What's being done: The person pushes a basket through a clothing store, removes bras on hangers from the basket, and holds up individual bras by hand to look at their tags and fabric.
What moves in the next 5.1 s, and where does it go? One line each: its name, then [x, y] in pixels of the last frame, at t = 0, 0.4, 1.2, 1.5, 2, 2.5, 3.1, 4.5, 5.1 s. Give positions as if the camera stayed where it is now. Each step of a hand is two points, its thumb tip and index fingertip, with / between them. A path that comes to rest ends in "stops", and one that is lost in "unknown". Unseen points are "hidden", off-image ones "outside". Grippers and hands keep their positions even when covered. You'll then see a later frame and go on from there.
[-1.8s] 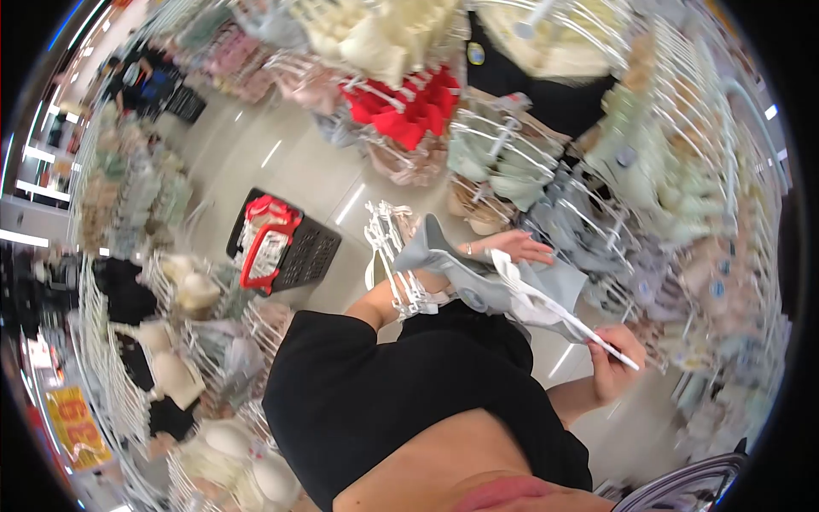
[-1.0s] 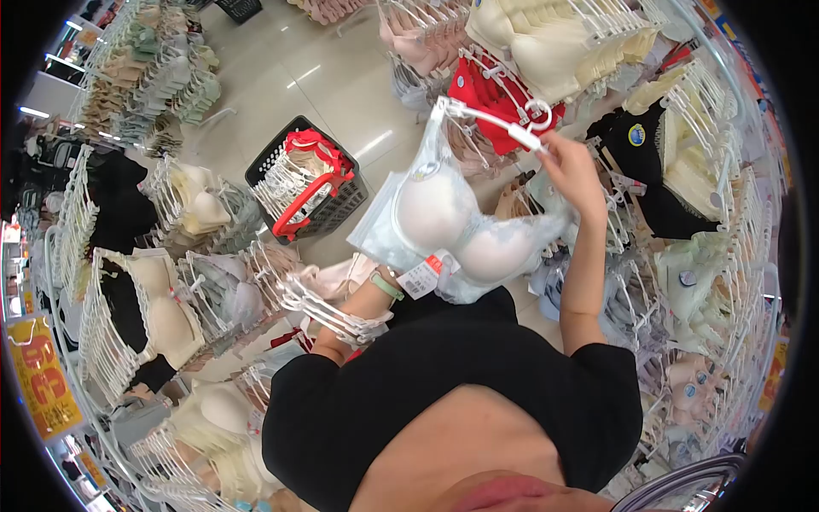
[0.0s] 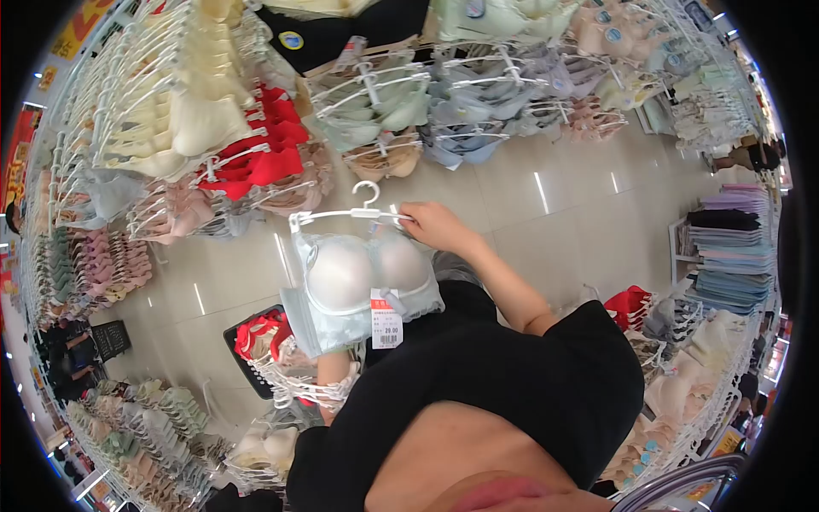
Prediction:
pale blue bra on hanger: [367, 279] [493, 228] [630, 195] [637, 172] [633, 116] [604, 133] [563, 126] [568, 114] [660, 103]
pale pink lace bra on hanger: hidden hidden [533, 173] [555, 137] [545, 127] [581, 165] [641, 195] [655, 196] [608, 176]
left hand: [301, 280]/[312, 255] [423, 215]/[431, 197] [587, 165]/[588, 165] [601, 151]/[601, 155] [590, 99]/[600, 109] [591, 109]/[596, 113] [629, 143]/[626, 140] [629, 134]/[626, 132] [604, 95]/[607, 99]
right hand: [404, 223]/[408, 220] [497, 197]/[498, 194] [645, 189]/[642, 186] [649, 169]/[647, 170] [666, 124]/[665, 125] [608, 137]/[607, 136] [567, 131]/[567, 131] [566, 108]/[566, 106] [652, 172]/[643, 171]

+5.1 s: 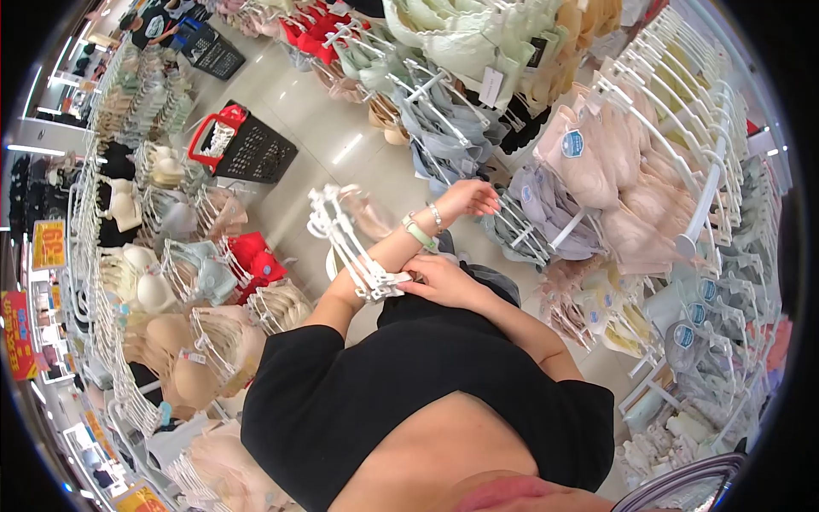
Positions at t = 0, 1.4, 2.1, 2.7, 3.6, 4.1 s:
pale pink lace bra on hanger: [365, 224] [439, 242] [426, 246] [461, 237] [446, 261] [443, 274]
gray lace bra on hanger: hidden [333, 245] [332, 254] [330, 264] [318, 283] [326, 285]
left hand: [486, 184]/[495, 199] [436, 202]/[448, 207] [365, 196]/[403, 193] [419, 197]/[462, 205] [418, 219]/[450, 223] [439, 250]/[457, 251]
right hand: [401, 286]/[404, 278] [454, 224]/[449, 207] [578, 226]/[574, 213] [581, 213]/[568, 208] [581, 210]/[560, 207] [561, 215]/[541, 212]

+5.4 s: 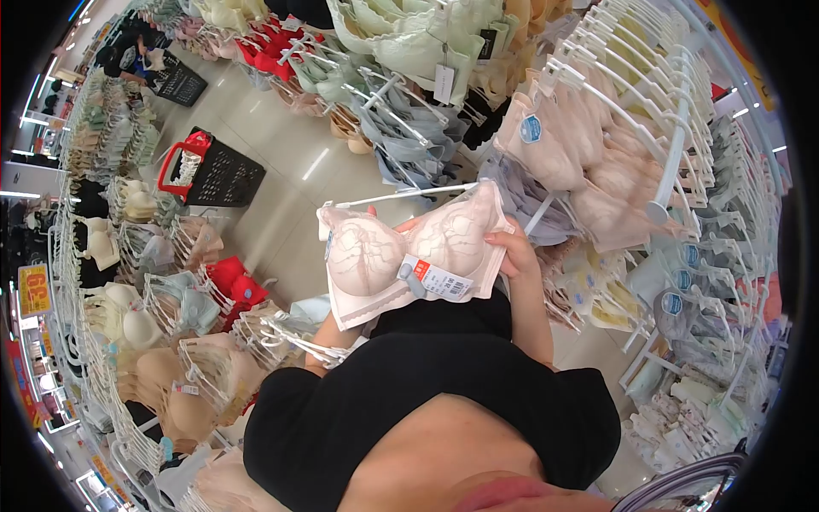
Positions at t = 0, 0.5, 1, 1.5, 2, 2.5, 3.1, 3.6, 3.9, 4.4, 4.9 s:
pale pink lace bra on hanger: [409, 253] [425, 250] [425, 244] [421, 230] [435, 251] [485, 255] [536, 253] [555, 211] [553, 201] [570, 205] [570, 205]
gray lace bra on hanger: [307, 314] [310, 296] [306, 298] [296, 325] [298, 314] [300, 300] [360, 223] [356, 237] [357, 238] [354, 257] [330, 252]
left hand: [347, 213]/[402, 217] [373, 207]/[424, 211] [403, 223]/[439, 207] [308, 214]/[357, 198] [334, 245]/[359, 213] [416, 238]/[421, 238] [482, 180]/[496, 177] [486, 163]/[484, 146] [479, 161]/[479, 150] [436, 156]/[431, 150] [439, 164]/[432, 159]
right hand: [490, 233]/[475, 208] [498, 211]/[484, 200] [509, 202]/[492, 192] [501, 224]/[493, 201] [582, 229]/[541, 228] [625, 276]/[600, 278] [667, 278]/[666, 284] [669, 235]/[674, 249] [664, 229]/[672, 238] [461, 243]/[466, 242] [360, 311]/[371, 296]

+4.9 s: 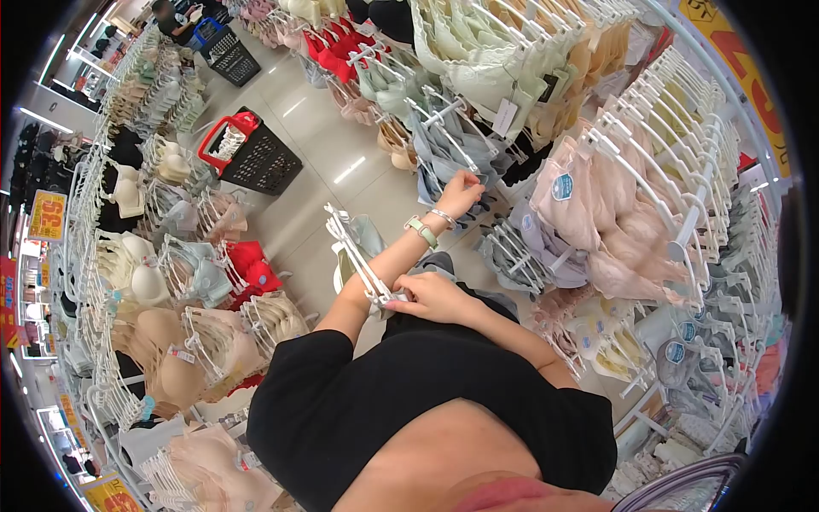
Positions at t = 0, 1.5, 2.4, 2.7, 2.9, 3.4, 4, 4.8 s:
gray lace bra on hanger: [365, 250] [472, 249] [475, 274] [472, 300] [467, 311] [450, 346] [470, 406] [615, 464]
left hand: [482, 187]/[475, 181] [376, 186]/[412, 183] [466, 222]/[481, 279] [472, 258]/[462, 306] [476, 304]/[468, 344] [407, 327]/[429, 330] [439, 385]/[468, 381] [617, 417]/[623, 409]
right hand: [391, 305]/[401, 294] [628, 235]/[608, 262] [598, 250]/[584, 269] [606, 284]/[583, 296] [580, 275]/[551, 288] [546, 302]/[514, 296] [533, 396]/[520, 387] [666, 472]/[662, 442]

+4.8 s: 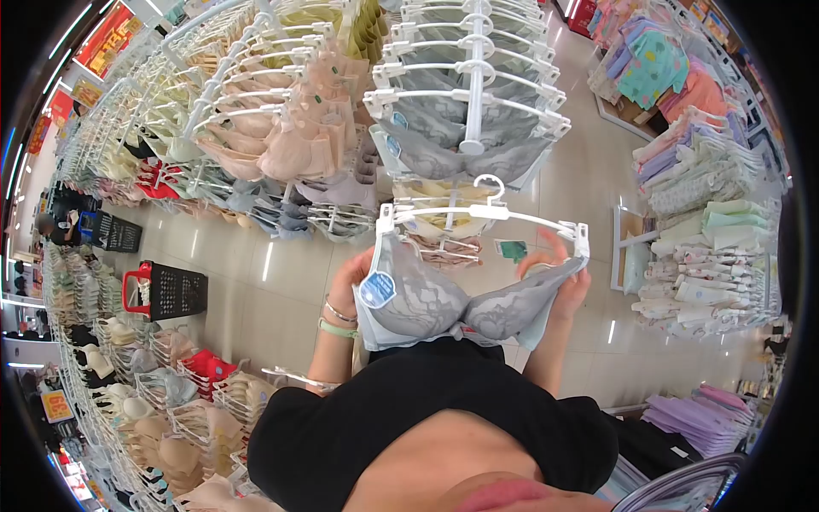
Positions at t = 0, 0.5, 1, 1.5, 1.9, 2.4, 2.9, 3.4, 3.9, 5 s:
gray lace bra on hanger: [463, 307] [456, 263] [452, 228] [456, 201] [447, 189] [447, 189] [447, 189] [447, 189] [447, 189] hidden
ivory bra on hanger: hidden [360, 337] [346, 323] [358, 319] [358, 316] [323, 309] [317, 352] [277, 346] [326, 339] [201, 370]
left hand: [354, 256]/[391, 246] [376, 236]/[384, 227] [365, 176]/[374, 183] [380, 169]/[378, 165] [357, 199]/[350, 193] [369, 248]/[367, 247] [309, 333]/[311, 327] [263, 324]/[275, 317] [272, 323]/[292, 308] [190, 414]/[186, 392]
right hand: [585, 266]/[534, 238] [569, 239]/[570, 219] [560, 184]/[561, 172] [546, 176]/[557, 159] [441, 265]/[440, 263] [321, 368]/[335, 356] [305, 334]/[317, 332] [361, 288]/[342, 304] [405, 276]/[388, 280] [197, 326]/[191, 325]

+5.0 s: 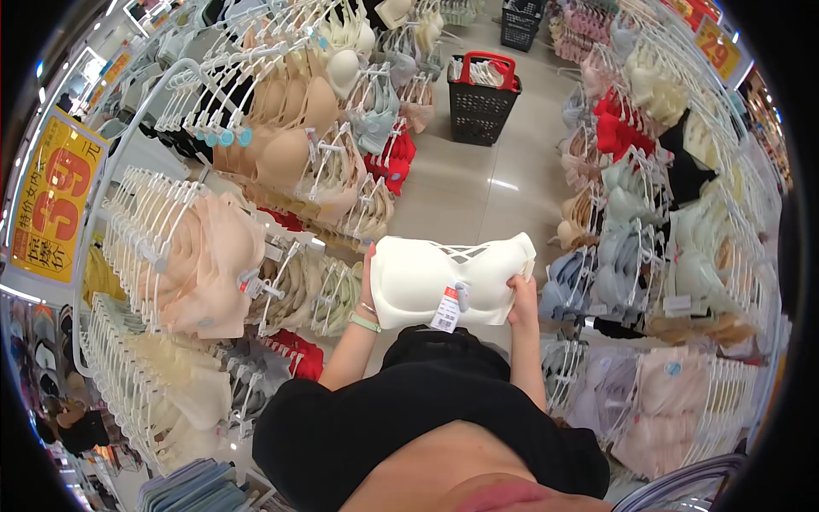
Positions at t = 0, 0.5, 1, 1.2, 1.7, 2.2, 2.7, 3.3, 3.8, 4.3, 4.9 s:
ivory bra on hanger: [452, 282] [455, 239] [465, 155] [479, 106] [452, 62] [407, 21] [406, 9] [382, 14] [377, 14] [379, 28] [385, 37]
left hand: [380, 246]/[415, 244] [415, 236]/[415, 216] [433, 156]/[444, 149] [444, 113]/[454, 104] [403, 63]/[407, 64] [370, 27]/[376, 30] [371, 12]/[368, 15] [348, 24]/[349, 28] [350, 28]/[352, 32] [355, 43]/[348, 43] [365, 52]/[360, 56]
right hand: [509, 281]/[507, 263] [504, 227]/[498, 213] [531, 142]/[507, 149] [547, 97]/[533, 104] [496, 47]/[489, 51] outside outside outside outside [386, 2]/[383, 2] [401, 11]/[401, 11]

